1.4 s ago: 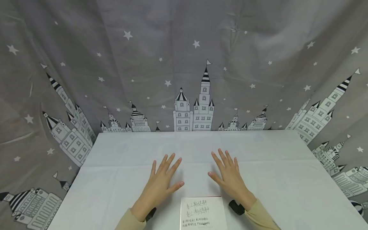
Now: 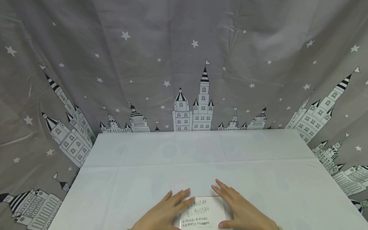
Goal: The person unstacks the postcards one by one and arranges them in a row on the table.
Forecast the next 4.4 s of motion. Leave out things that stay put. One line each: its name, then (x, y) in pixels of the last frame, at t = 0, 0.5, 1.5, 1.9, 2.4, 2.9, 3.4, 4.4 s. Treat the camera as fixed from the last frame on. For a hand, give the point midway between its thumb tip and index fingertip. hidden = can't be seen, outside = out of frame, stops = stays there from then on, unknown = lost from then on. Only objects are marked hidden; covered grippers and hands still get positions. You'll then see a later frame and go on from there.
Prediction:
white postcard with handwriting: (202, 214) (202, 214) (203, 214) (202, 212) (197, 205) (186, 193) (177, 183) (164, 170)
left hand: (186, 214) (188, 219) (187, 216) (187, 216) (177, 207) (165, 194) (156, 185) (144, 172)
right hand: (208, 205) (209, 214) (208, 214) (208, 213) (205, 206) (194, 192) (185, 182) (171, 169)

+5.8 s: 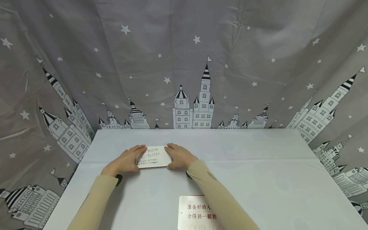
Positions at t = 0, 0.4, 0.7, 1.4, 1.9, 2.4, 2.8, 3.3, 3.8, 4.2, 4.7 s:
left hand: (135, 157) (136, 156) (135, 155) (135, 154) (135, 154) (136, 155) (144, 155) (153, 159) unknown
right hand: (160, 156) (159, 154) (159, 154) (159, 154) (159, 154) (161, 155) (166, 156) (174, 160) (183, 168) (191, 175) (199, 186)

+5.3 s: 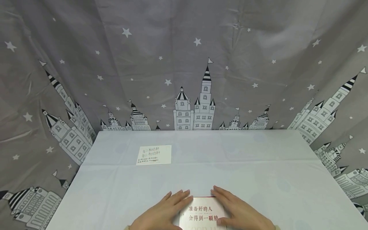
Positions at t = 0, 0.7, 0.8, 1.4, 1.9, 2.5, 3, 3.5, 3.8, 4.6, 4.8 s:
pink postcard with two lines of red text: (202, 214) (203, 215) (203, 215) (202, 214) (201, 209) (199, 195) (196, 182) (194, 172) (193, 167) (191, 157) (191, 155)
left hand: (184, 213) (186, 218) (186, 218) (185, 216) (180, 209) (176, 194) (174, 182) (172, 172) (172, 167) (171, 156) (171, 155)
right hand: (207, 204) (204, 217) (204, 217) (204, 214) (205, 210) (204, 196) (202, 182) (199, 172) (197, 167) (195, 157) (194, 155)

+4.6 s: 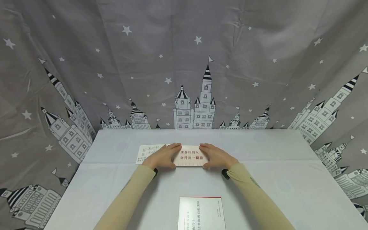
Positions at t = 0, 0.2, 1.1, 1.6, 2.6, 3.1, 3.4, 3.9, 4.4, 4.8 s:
right hand: (194, 156) (194, 154) (193, 152) (193, 152) (200, 158) (201, 169) (203, 180) (204, 202) (202, 215) (201, 216)

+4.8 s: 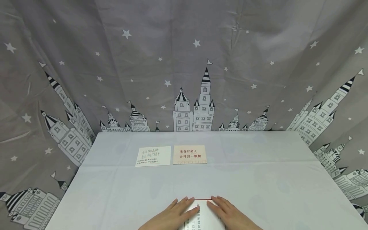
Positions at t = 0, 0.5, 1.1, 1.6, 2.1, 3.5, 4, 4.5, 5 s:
white postcard with printed black text: (202, 217) (202, 217) (204, 210) (209, 201) (213, 193) (224, 173) (226, 168) (226, 161) (226, 156)
left hand: (189, 221) (188, 220) (189, 213) (190, 202) (195, 193) (207, 174) (209, 168) unknown
right hand: (201, 218) (203, 218) (207, 211) (213, 202) (217, 194) (228, 174) (230, 168) (229, 161) (229, 156)

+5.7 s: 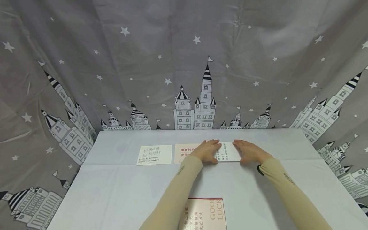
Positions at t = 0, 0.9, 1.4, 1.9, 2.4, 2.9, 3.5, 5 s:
left hand: (212, 153) (213, 154) (214, 155) (207, 157) (200, 165) (195, 178) (186, 199) (188, 216)
right hand: (230, 151) (229, 153) (228, 153) (229, 155) (228, 163) (223, 173) (216, 194) (203, 217)

